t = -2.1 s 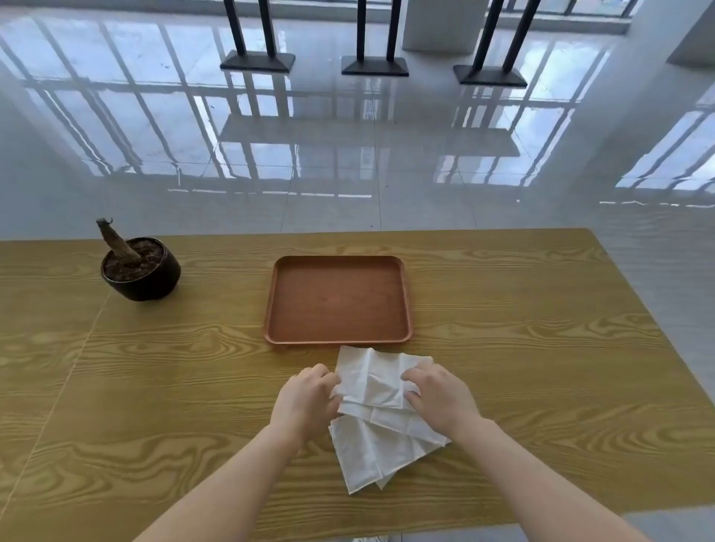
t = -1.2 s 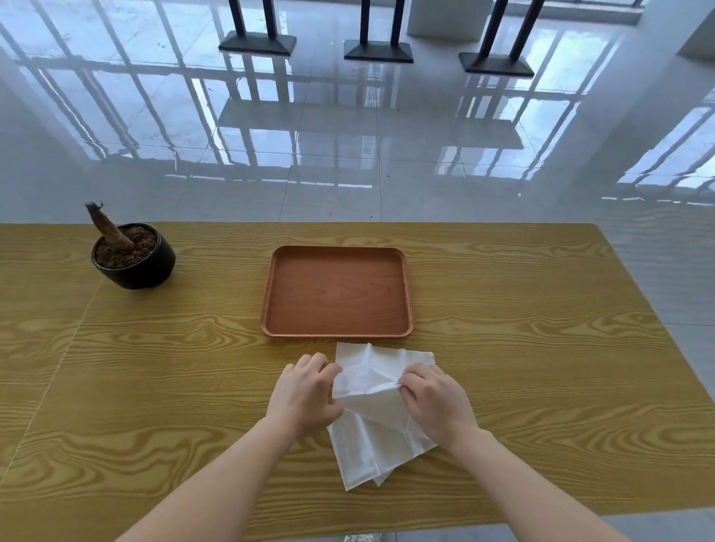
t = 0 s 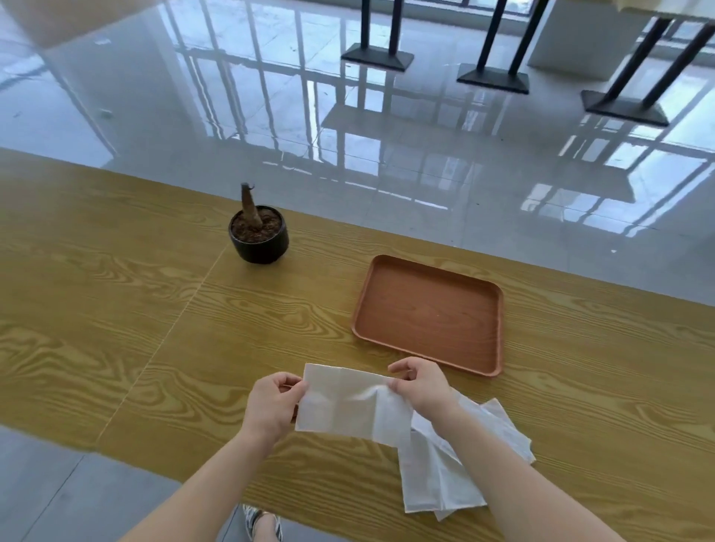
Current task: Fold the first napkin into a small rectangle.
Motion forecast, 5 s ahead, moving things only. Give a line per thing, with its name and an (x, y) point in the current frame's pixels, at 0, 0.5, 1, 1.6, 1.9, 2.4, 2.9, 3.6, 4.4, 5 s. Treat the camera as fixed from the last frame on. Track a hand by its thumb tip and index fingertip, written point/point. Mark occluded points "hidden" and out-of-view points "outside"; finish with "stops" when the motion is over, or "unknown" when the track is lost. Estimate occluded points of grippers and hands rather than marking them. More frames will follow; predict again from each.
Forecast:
white paper napkin: (353, 405) (327, 398) (331, 396) (319, 401) stops
left hand: (303, 384)/(304, 391) (275, 396)/(274, 379) (360, 474)/(347, 427) (324, 448)/(330, 442) (309, 436)/(312, 444) (299, 420)/(300, 419) (307, 450)/(309, 439) (298, 438)/(298, 435) (294, 383)/(286, 369) (292, 382)/(286, 361)
right hand: (385, 381)/(387, 372) (372, 381)/(372, 366) (380, 407)/(380, 393) (363, 418)/(353, 410) (347, 413)/(347, 419) (338, 395)/(338, 394) (353, 420)/(345, 415) (361, 419)/(352, 419) (335, 361)/(337, 362) (337, 363)/(337, 364)

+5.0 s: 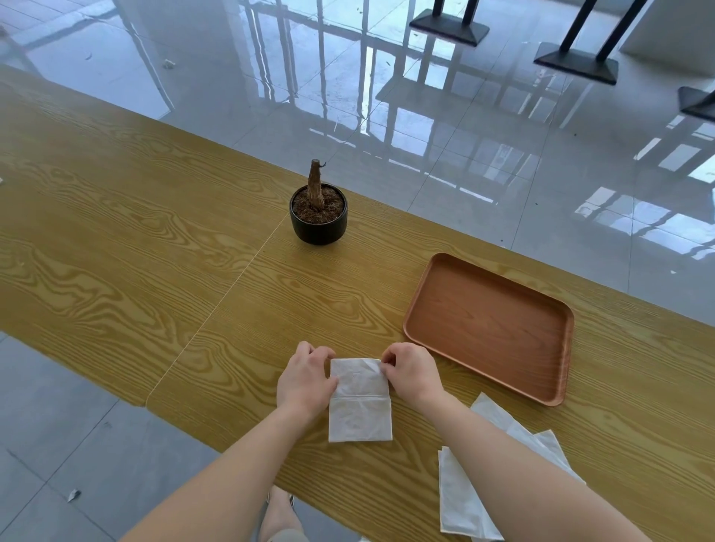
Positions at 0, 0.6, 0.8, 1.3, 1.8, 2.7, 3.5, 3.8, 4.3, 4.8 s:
white paper napkin: (360, 399) (360, 404) (362, 415) (359, 422) (361, 422) (360, 425) (364, 410) (362, 392) (362, 353) (361, 346)
left hand: (336, 373)/(331, 351) (342, 374)/(345, 376) (339, 400)/(340, 399) (320, 439)/(319, 445) (354, 461)/(350, 416) (342, 443)/(336, 443) (345, 440)/(337, 439) (348, 418)/(339, 424) (341, 378)/(338, 384) (335, 370)/(338, 372)
right hand: (384, 362)/(383, 363) (390, 375)/(390, 375) (394, 392)/(394, 393) (388, 434)/(389, 439) (379, 448)/(374, 410) (392, 441)/(395, 429) (383, 404)/(389, 410) (375, 389)/(381, 396) (377, 352)/(380, 359) (380, 349)/(385, 354)

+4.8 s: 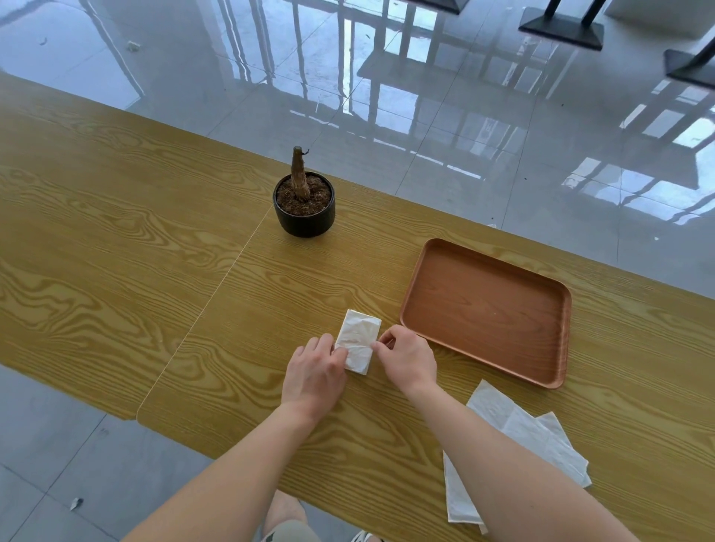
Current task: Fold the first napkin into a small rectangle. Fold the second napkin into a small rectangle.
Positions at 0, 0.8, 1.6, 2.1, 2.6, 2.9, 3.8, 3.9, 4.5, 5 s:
white paper napkin: (530, 436) (514, 443) (511, 438) (511, 429) (384, 418) (369, 422) (355, 419) (353, 421) (363, 428) (360, 438)
left hand: (333, 367)/(336, 369) (484, 421)/(458, 403) (478, 426)/(467, 383) (478, 414)/(476, 408) (344, 407)/(343, 405) (319, 409)/(306, 382) (319, 410)/(310, 397) (321, 410)/(310, 397) (331, 418)/(319, 396) (345, 437)/(327, 393)
right hand: (377, 343)/(383, 348) (560, 462)/(571, 442) (566, 467)/(572, 463) (562, 454)/(576, 427) (426, 415)/(431, 386) (410, 419)/(416, 392) (390, 439)/(378, 424) (388, 449)/(380, 433) (384, 482)/(379, 445) (386, 467)/(385, 436)

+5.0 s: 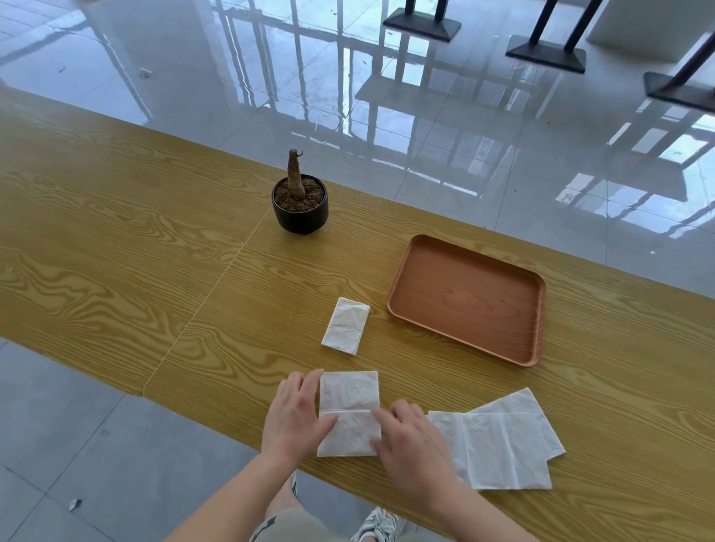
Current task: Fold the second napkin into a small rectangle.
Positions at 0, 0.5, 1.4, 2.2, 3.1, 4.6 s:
white paper napkin: (349, 412) (350, 412) (352, 412) (350, 428) (352, 429) (374, 385)
left hand: (335, 410)/(318, 370) (328, 389)/(318, 366) (326, 386)/(327, 386) (303, 442)/(315, 443) (330, 444)/(325, 436) (360, 407)/(356, 405)
right hand: (372, 433)/(371, 407) (372, 375)/(377, 375) (379, 389)/(378, 359) (385, 429)/(376, 433) (373, 417)/(372, 405) (386, 404)/(390, 406)

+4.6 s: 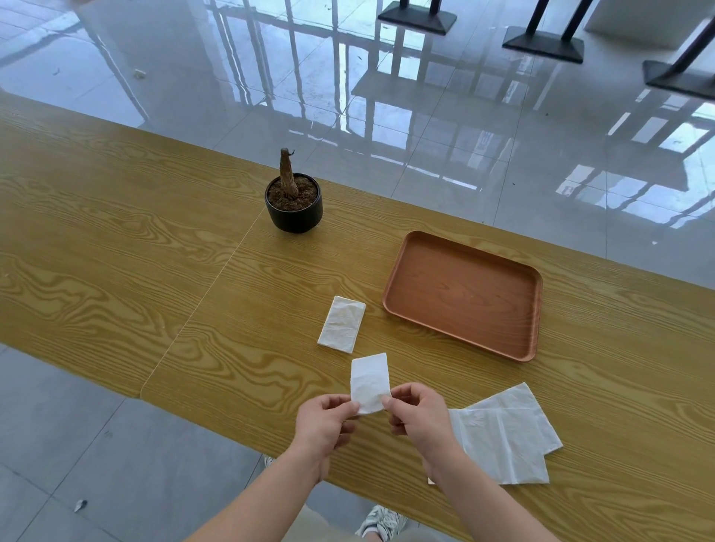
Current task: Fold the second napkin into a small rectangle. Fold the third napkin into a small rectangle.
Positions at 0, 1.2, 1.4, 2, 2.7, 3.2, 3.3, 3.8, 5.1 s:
white paper napkin: (370, 383) (343, 325) stops
left hand: (357, 405)/(352, 404) (329, 324)/(326, 325) (329, 322)/(327, 320) (324, 326)/(323, 322) (324, 330)/(326, 330) (324, 330)/(318, 319) (326, 331)/(322, 318) (382, 378)/(384, 368) (437, 411)/(441, 398)
right hand: (382, 402)/(386, 404) (345, 338)/(350, 342) (346, 336)/(351, 341) (349, 338)/(353, 342) (356, 331)/(357, 319) (361, 336)/(366, 326) (370, 338)/(374, 331) (458, 380)/(455, 377) (496, 415)/(488, 396)

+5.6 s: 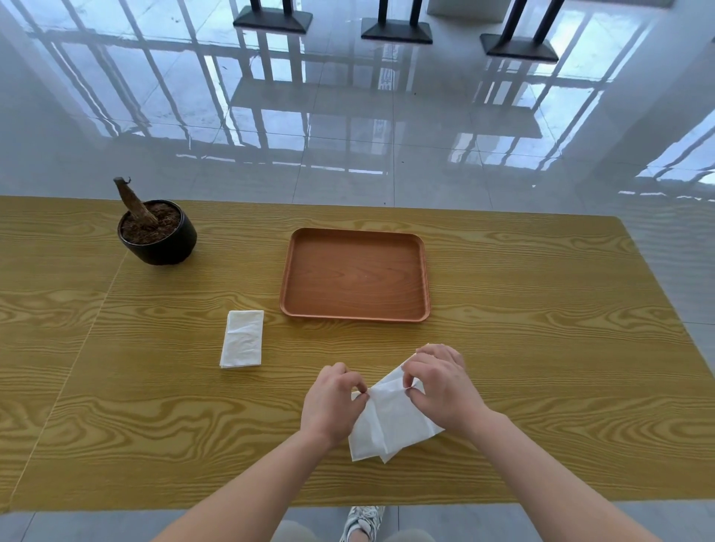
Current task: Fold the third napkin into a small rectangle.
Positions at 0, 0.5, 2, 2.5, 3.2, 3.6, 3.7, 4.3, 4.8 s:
white paper napkin: (397, 417) (395, 419) (265, 421) (267, 431) (248, 426) stops
left hand: (370, 391)/(365, 391) (360, 407)/(355, 391) (230, 450)/(234, 430) (255, 439)/(246, 417) (284, 457)/(282, 471) (264, 444)/(263, 453) (262, 446)/(256, 446) (270, 475)/(268, 481) (242, 426)/(225, 422)
right hand: (410, 385)/(407, 384) (410, 391)/(407, 378) (322, 392)/(324, 374) (327, 406)/(328, 402) (312, 407)/(304, 399) (295, 398)/(298, 400) (294, 396)/(296, 392) (306, 403)/(308, 404) (259, 376)/(265, 370)

